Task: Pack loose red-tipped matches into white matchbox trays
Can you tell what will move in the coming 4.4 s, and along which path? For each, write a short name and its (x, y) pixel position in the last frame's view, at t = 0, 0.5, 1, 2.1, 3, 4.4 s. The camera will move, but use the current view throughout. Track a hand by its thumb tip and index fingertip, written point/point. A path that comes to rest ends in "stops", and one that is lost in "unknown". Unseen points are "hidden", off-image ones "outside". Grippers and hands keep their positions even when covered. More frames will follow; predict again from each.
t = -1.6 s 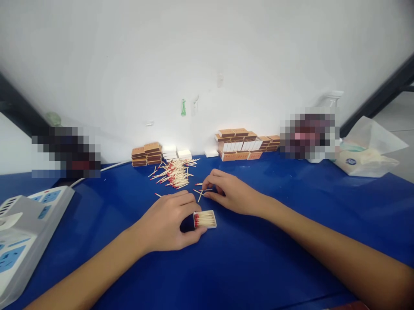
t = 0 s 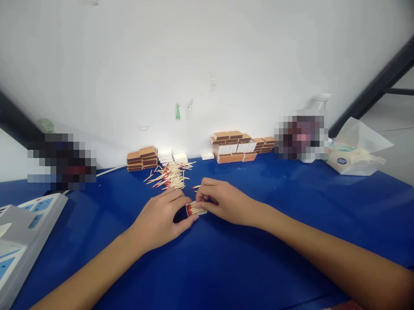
white matchbox tray full of matches: (196, 208) (202, 218) (202, 218) (200, 214) (194, 207) (195, 207)
red-tipped match: hidden hidden hidden (200, 185) (194, 204) (194, 206)
left hand: (196, 214)/(192, 207) (200, 226)/(199, 216) (201, 225)/(200, 215) (198, 221)/(196, 212) (194, 212)/(190, 205) (195, 215)/(191, 206)
right hand: (197, 204)/(199, 205) (198, 197)/(202, 199) (200, 194)/(200, 194) (204, 185)/(201, 184) (197, 204)/(197, 206) (199, 203)/(202, 205)

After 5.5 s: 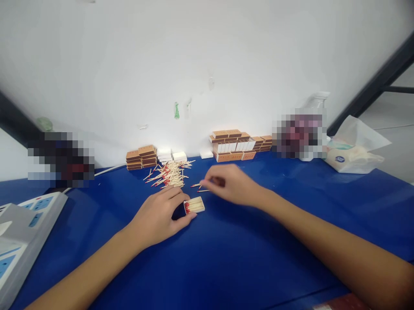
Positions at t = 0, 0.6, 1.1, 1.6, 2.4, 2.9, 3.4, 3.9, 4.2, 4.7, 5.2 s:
white matchbox tray full of matches: (194, 206) (193, 206) (194, 206) (191, 197) (186, 186) (183, 182) (182, 188) (183, 210) hidden hidden hidden
brown matchbox sleeve: (267, 137) (268, 136) (269, 135) (251, 128) (201, 175) (201, 174) (195, 181) (186, 202) (187, 205) (189, 190) (189, 190)
left hand: (193, 213)/(190, 203) (193, 212)/(190, 203) (193, 212)/(190, 203) (189, 203)/(186, 195) (186, 194)/(182, 184) (183, 192)/(179, 180) (187, 196)/(183, 182) (200, 223)/(191, 187) (201, 227)/(191, 186) (189, 200)/(186, 184) (189, 202)/(184, 184)

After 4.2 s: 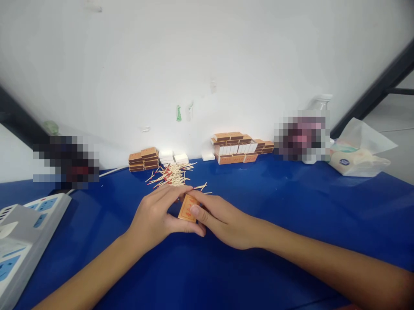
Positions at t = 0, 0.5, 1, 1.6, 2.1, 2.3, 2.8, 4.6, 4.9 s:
brown matchbox sleeve: (189, 208) (191, 193) (191, 193) (191, 194) (192, 195) (193, 196) (141, 151) hidden (133, 154)
left hand: (202, 230)/(193, 189) (190, 203)/(188, 187) (191, 204)/(186, 187) (192, 205)/(186, 187) (193, 207)/(187, 189) (193, 206)/(187, 189) (145, 160)/(137, 151) unknown
right hand: (190, 207)/(186, 215) (195, 201)/(190, 182) (199, 199)/(193, 186) (199, 202)/(193, 187) (199, 203)/(194, 188) (199, 203)/(194, 189) (200, 197)/(193, 178) (203, 197)/(200, 197) (204, 197)/(202, 198)

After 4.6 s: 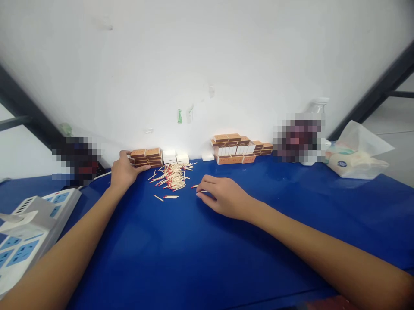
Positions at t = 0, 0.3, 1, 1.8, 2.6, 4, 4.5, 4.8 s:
right hand: (201, 194)/(198, 195) (201, 194)/(200, 195) (199, 192)/(197, 193) (163, 164)/(163, 160) (162, 163)/(161, 161) (184, 172)/(189, 174) (229, 156)/(233, 159) (261, 145)/(261, 139)

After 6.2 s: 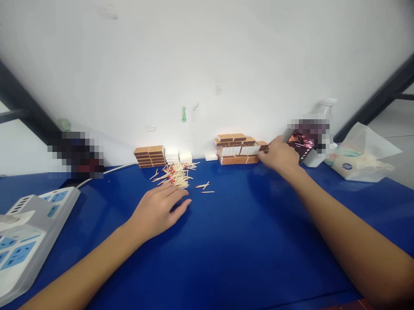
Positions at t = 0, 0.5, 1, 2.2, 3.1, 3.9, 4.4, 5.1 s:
white matchbox tray: hidden hidden hidden (194, 211) (193, 201) (192, 205) stops
red-tipped match: (206, 186) (206, 186) (206, 186) (205, 186) (198, 193) (194, 209) hidden hidden
left hand: (189, 201)/(189, 197) (189, 202)/(189, 198) (188, 202)/(188, 198) (195, 218)/(196, 207) (193, 208)/(192, 186) (194, 212)/(193, 199) stops

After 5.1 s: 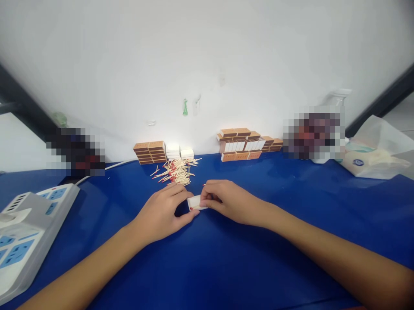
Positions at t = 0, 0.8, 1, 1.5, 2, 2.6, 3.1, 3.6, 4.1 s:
white matchbox tray: (196, 203) (199, 204) (199, 204) (197, 202) (205, 224) (201, 217) (199, 212) (196, 205) (199, 205)
red-tipped match: hidden (208, 189) (208, 189) (197, 202) hidden hidden hidden hidden hidden
small bunch of red-tipped matches: hidden hidden hidden hidden hidden (179, 183) (182, 183) (195, 178) (200, 191)
left hand: (197, 209)/(195, 199) (197, 211)/(196, 200) (197, 210)/(197, 199) (196, 208)/(195, 198) (201, 232)/(202, 222) (199, 225)/(199, 216) (196, 220)/(197, 211) (194, 212)/(192, 204) (198, 212)/(194, 204)
right hand: (203, 202)/(206, 206) (212, 189)/(212, 185) (213, 185)/(214, 189) (204, 196)/(206, 199) (179, 187)/(178, 180) (181, 185)/(185, 183) (185, 184)/(191, 184) (199, 178)/(203, 180) (204, 189)/(209, 195)

